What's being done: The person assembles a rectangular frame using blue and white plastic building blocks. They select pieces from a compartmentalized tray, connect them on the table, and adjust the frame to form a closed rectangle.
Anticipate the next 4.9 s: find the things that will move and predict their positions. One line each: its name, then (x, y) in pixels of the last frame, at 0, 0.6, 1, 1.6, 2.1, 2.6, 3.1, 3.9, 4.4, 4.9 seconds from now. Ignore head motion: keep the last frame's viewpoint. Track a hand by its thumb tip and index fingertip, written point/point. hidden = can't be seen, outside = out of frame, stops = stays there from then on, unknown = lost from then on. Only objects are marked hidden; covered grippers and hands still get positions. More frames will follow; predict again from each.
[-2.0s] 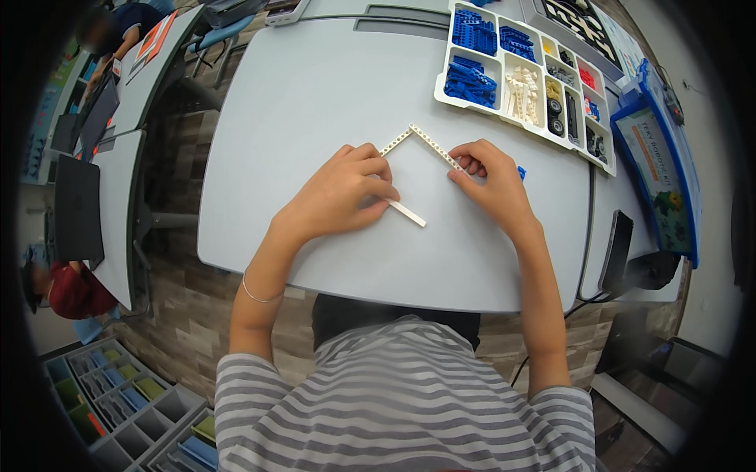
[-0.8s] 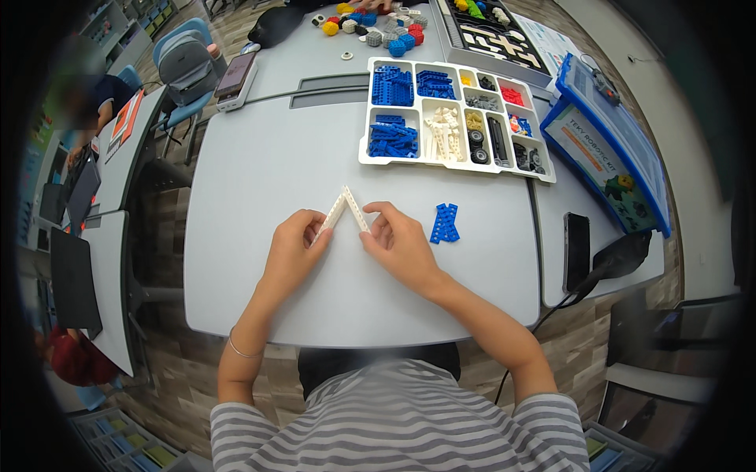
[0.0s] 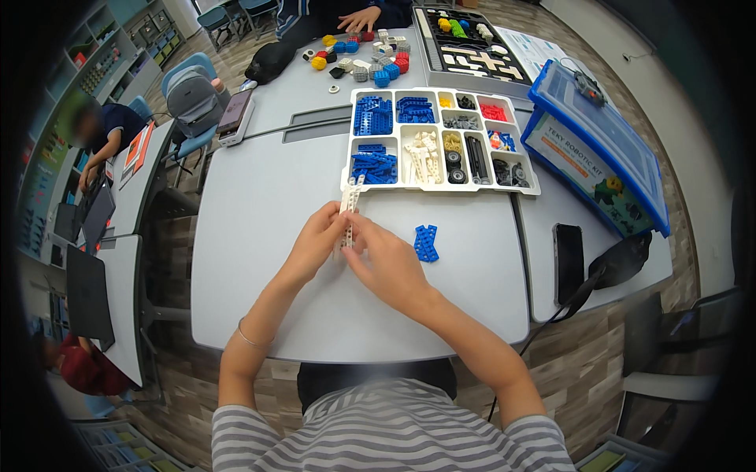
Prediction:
blue long beam: hidden hidden hidden hidden hidden hidden hidden (279, 238) (292, 246) (293, 248)
left hand: (348, 210)/(358, 214) (402, 163)/(395, 155) (410, 155)/(404, 152) (368, 99)/(372, 98) (373, 97)/(375, 98) (384, 100)/(373, 90) (385, 87)/(367, 81) (288, 199)/(286, 200) (301, 215)/(302, 212) (304, 216)/(305, 215)
right hand: (347, 249)/(352, 212) (394, 209)/(404, 192) (389, 215)/(394, 202) (379, 225)/(383, 218) (376, 234)/(380, 230) (375, 234)/(377, 229) (372, 238)/(375, 233) (379, 116)/(380, 113) (388, 104)/(389, 102) (375, 98)/(402, 92)

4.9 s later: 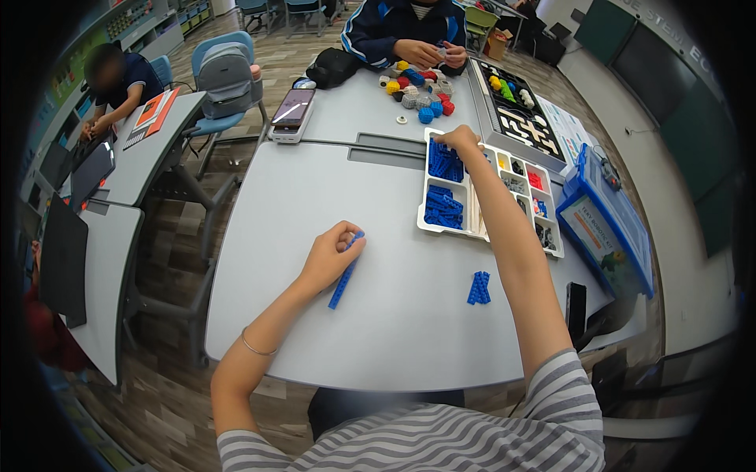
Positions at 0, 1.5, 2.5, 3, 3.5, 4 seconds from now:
blue long beam: (343, 271) (344, 288) (324, 277) (324, 280) (341, 272) (341, 272)
blue long beam: (346, 273) (361, 251) (349, 282) (344, 279) (341, 278) (373, 297)
blue long beam: hidden (457, 114) (392, 276) (392, 276) (392, 276) (434, 261)
blue long beam: hidden (474, 120) (432, 129) (446, 124) (393, 265) (436, 264)
left hand: (363, 242)/(360, 239) (376, 255)/(368, 239) (359, 246)/(351, 238) (359, 251)/(357, 241) (357, 249)/(346, 249) (376, 278)/(361, 278)
right hand: (430, 138)/(452, 139) (473, 102)/(476, 105) (424, 137)/(432, 131) (441, 132)/(450, 134) (395, 288)/(403, 274) (439, 273)/(446, 272)

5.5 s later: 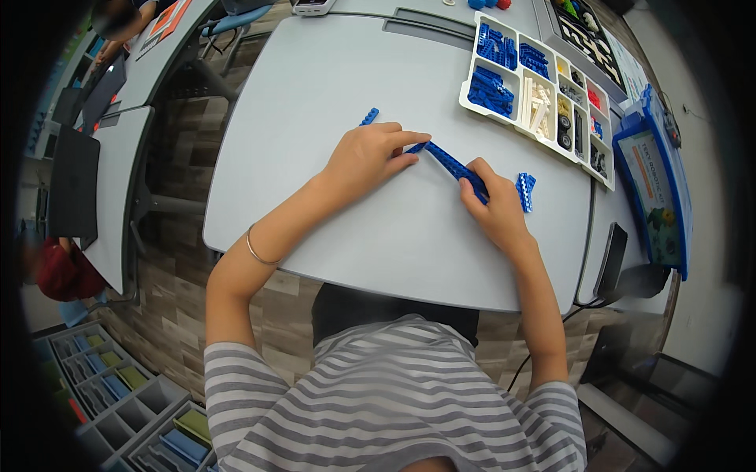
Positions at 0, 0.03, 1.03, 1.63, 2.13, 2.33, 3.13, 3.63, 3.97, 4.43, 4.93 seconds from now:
blue long beam: (396, 159) (396, 159) (389, 170) (400, 175) (399, 176) (398, 177) (398, 173) (403, 172) (412, 174) (409, 173) (401, 169)
blue long beam: (451, 169) (451, 169) (449, 163) (433, 134) (460, 146) stops
blue long beam: (462, 171) (462, 171) (477, 161) (426, 205) (435, 220) (434, 221) (430, 217) (435, 217) stops
left hand: (412, 159)/(425, 138) (410, 159)/(426, 138) (413, 153)/(419, 133) (403, 150)/(411, 125) (403, 148)/(402, 124) (401, 167)/(383, 164) (407, 219)/(376, 217) (404, 216)/(380, 217) (402, 215)/(381, 224) (412, 196)/(382, 219) (390, 151)/(360, 165)
right hand: (463, 183)/(469, 179) (462, 183)/(468, 178) (477, 170)/(481, 168) (441, 214)/(425, 191) (443, 225)/(431, 207) (440, 232)/(427, 209) (440, 225)/(425, 209) (438, 222)/(428, 205) (434, 230)/(430, 215) (435, 231)/(429, 217) (436, 226)/(436, 209)

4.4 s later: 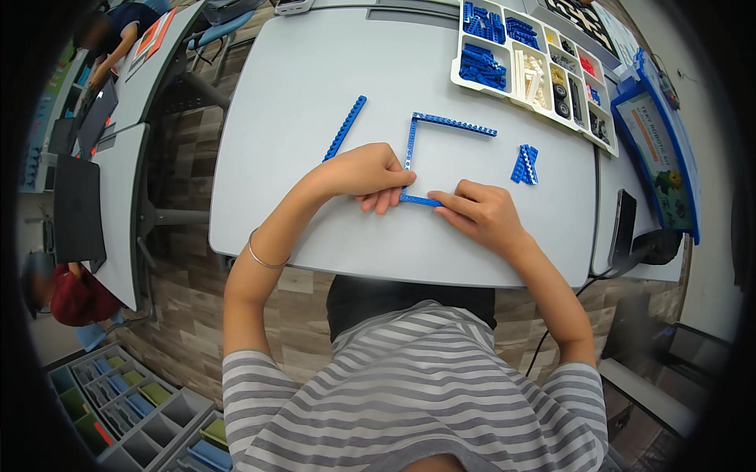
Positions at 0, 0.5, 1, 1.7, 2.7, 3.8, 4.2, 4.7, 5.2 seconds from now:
blue long beam: (343, 130) (357, 108) (339, 142) (522, 145) (481, 167) stops
blue long beam: (409, 156) (401, 153) (401, 153) hidden (390, 174) (390, 177) (389, 176) (388, 176) (394, 182)
left hand: (415, 179)/(386, 205) (387, 137)/(359, 154) (352, 122)/(339, 113) (468, 172)/(473, 139) (433, 128)/(435, 121) stops
right hand: (441, 212)/(434, 199) (442, 207)/(440, 189) (487, 165)/(480, 164) (507, 155)/(506, 172) (477, 183)/(491, 196) (484, 176)/(492, 177) (492, 162)/(479, 128) (488, 170)/(481, 137) (474, 223)/(483, 195)

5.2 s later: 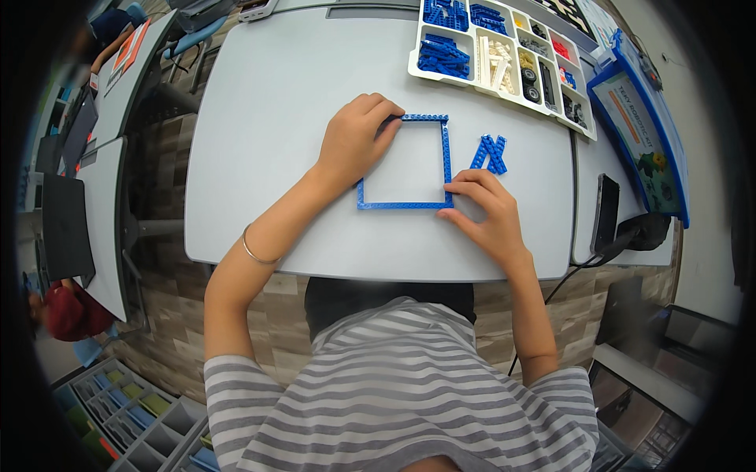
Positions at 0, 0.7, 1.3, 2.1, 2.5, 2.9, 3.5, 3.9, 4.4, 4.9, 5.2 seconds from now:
blue long beam: (360, 179) (361, 176) (361, 176) (361, 177) (363, 176) (363, 176) (362, 175) (362, 173) (359, 163) (370, 162) (371, 160)
left hand: (396, 122)/(396, 116) (397, 124)/(398, 117) (397, 122)/(397, 116) (396, 121)/(396, 112) (396, 121)/(397, 114) (396, 121)/(397, 113) (396, 120)/(397, 113) (396, 119)/(398, 111) (365, 126)/(366, 115) (360, 120)/(360, 114) (355, 118)/(355, 111)
right hand: (442, 216)/(449, 187) (443, 211)/(449, 192) (449, 208)/(449, 191) (448, 207)/(448, 192) (444, 213)/(443, 193) (447, 212)/(446, 193) (452, 199)/(452, 184) (452, 199)/(457, 174) (434, 217)/(446, 179) (402, 249)/(411, 194) (397, 250)/(405, 196)

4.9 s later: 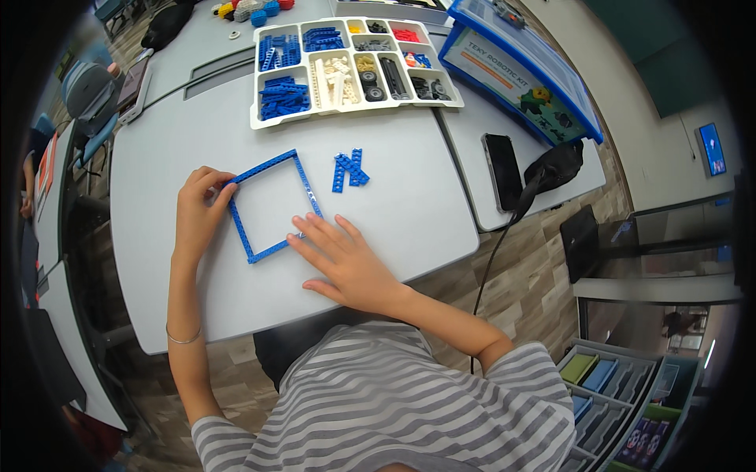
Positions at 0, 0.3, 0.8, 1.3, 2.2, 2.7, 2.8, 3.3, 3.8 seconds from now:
blue long beam: (307, 186) (305, 187) (305, 186) (300, 182) (296, 175) (286, 183) (287, 189) (284, 191) (290, 183)
blue long beam: (239, 224) (239, 223) (238, 223) (237, 228) (235, 222) (221, 218) (219, 218) (219, 216) (253, 197)
blue long beam: (263, 166) (261, 165) (260, 165) (252, 169) (248, 163) (240, 162) (243, 165) (242, 163) (248, 158)
blue long beam: (285, 244) (285, 242) (286, 240) (287, 239) (285, 231) (268, 233) (265, 238) (263, 238) (294, 220)
left hand: (231, 186)/(230, 180) (226, 186)/(226, 179) (225, 187)/(224, 183) (221, 196)/(217, 193) (218, 191)/(209, 193) (208, 186)/(204, 183) (209, 185)/(205, 181) (205, 181)/(206, 177) (319, 279)/(339, 273)
right hand: (305, 286)/(290, 236) (302, 289)/(287, 239) (302, 289)/(290, 234) (300, 293)/(291, 232) (307, 244)/(292, 213) (312, 104)/(321, 86) (312, 103)/(319, 87) stops

